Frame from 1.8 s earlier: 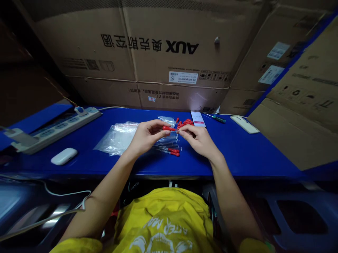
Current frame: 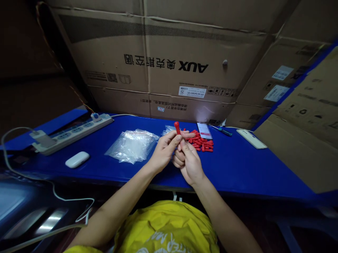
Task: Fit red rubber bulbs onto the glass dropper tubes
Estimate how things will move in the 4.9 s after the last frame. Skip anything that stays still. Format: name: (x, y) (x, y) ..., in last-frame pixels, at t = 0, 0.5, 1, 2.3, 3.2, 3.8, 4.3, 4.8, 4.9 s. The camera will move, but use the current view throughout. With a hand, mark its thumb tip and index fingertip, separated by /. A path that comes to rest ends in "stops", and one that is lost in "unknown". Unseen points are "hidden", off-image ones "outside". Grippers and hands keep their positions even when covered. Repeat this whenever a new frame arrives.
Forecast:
glass dropper with red bulb: (178, 133) (184, 139) (184, 139) (166, 147) stops
left hand: (184, 135)/(187, 140) (187, 144)/(184, 150) (175, 130)/(173, 143) (151, 129)/(147, 141) stops
right hand: (182, 139)/(180, 150) (197, 135)/(194, 128) (196, 140)/(196, 136) (169, 153)/(173, 153) (170, 153)/(173, 152) (172, 153)/(170, 150) (170, 152)/(169, 149) stops

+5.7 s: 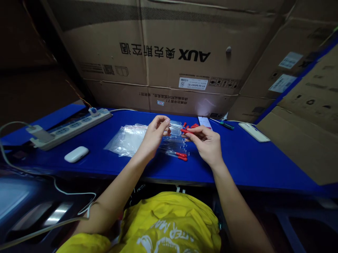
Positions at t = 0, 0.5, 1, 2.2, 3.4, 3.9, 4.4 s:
glass dropper with red bulb: (177, 129) (183, 136) (182, 142) (184, 143) (181, 147) stops
left hand: (172, 119)/(170, 122) (179, 139)/(177, 138) (176, 143)/(177, 145) (180, 148)/(179, 147) (179, 158)/(180, 152) (184, 143)/(182, 146) (180, 138)/(179, 139)
right hand: (185, 134)/(187, 133) (192, 139)/(191, 138) (191, 141)/(192, 144) (195, 145)/(194, 145) (192, 153)/(189, 153) (195, 140)/(192, 139) (201, 144)/(200, 143)

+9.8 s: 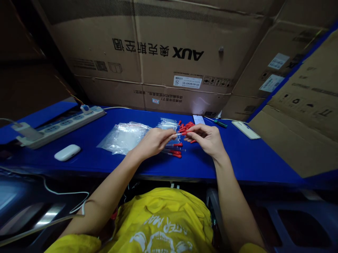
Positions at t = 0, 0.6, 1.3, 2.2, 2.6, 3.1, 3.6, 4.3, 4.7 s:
right hand: (186, 133)/(187, 133) (186, 132)/(187, 133) (184, 131)/(186, 132) (182, 132)/(184, 133) (185, 132)/(185, 129) (185, 136)/(185, 135) (186, 130)/(184, 128) (181, 131)/(181, 131) (187, 128)/(183, 128)

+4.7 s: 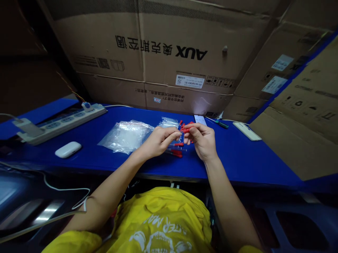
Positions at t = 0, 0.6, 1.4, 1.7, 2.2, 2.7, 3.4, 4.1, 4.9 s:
clear glass dropper tube: (177, 132) (177, 132) (177, 131) (179, 137) (180, 143) (174, 144) (173, 146) (172, 150) hidden
red rubber bulb: (187, 129) (186, 130) (186, 130) (191, 137) (193, 144) (184, 146) (183, 147) (183, 151) hidden
left hand: (181, 134)/(177, 143) (180, 134)/(177, 144) (181, 134)/(180, 139) (176, 136)/(176, 134) (174, 139)/(174, 139) (174, 154)/(175, 145) (173, 153)/(175, 147) (171, 153)/(173, 151) (166, 151)/(168, 151)
right hand: (190, 127)/(185, 127) (186, 127)/(182, 129) (186, 129)/(183, 129) (188, 139)/(189, 138) (191, 145)/(192, 145) (183, 147)/(183, 146) (184, 150)/(182, 144) (188, 153)/(182, 147) (183, 150)/(179, 147)

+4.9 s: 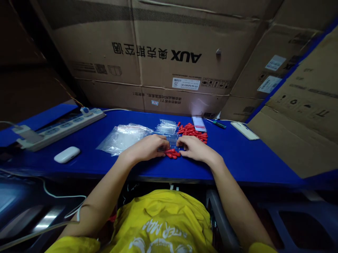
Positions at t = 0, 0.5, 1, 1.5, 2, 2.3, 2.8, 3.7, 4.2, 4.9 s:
clear glass dropper tube: hidden hidden hidden hidden hidden (168, 143) (173, 132) (172, 136) (170, 131) (171, 130)
red rubber bulb: hidden hidden hidden hidden hidden hidden hidden (193, 138) (182, 131) (181, 130)
left hand: (165, 153)/(166, 154) (163, 153)/(165, 151) (166, 148)/(169, 142) (167, 143)/(172, 143) (163, 142)/(168, 144) (169, 144)/(169, 146) (173, 135)/(175, 132) (173, 138)/(170, 142) (171, 131)/(169, 137) (171, 133)/(168, 138)
right hand: (181, 152)/(177, 149) (171, 145)/(168, 145) (173, 139)/(170, 138) (175, 137)/(173, 138) (176, 136)/(174, 138) (176, 135)/(175, 136) (176, 133)/(179, 133) (191, 139)/(193, 138) (178, 135)/(180, 131) (178, 133)/(179, 130)

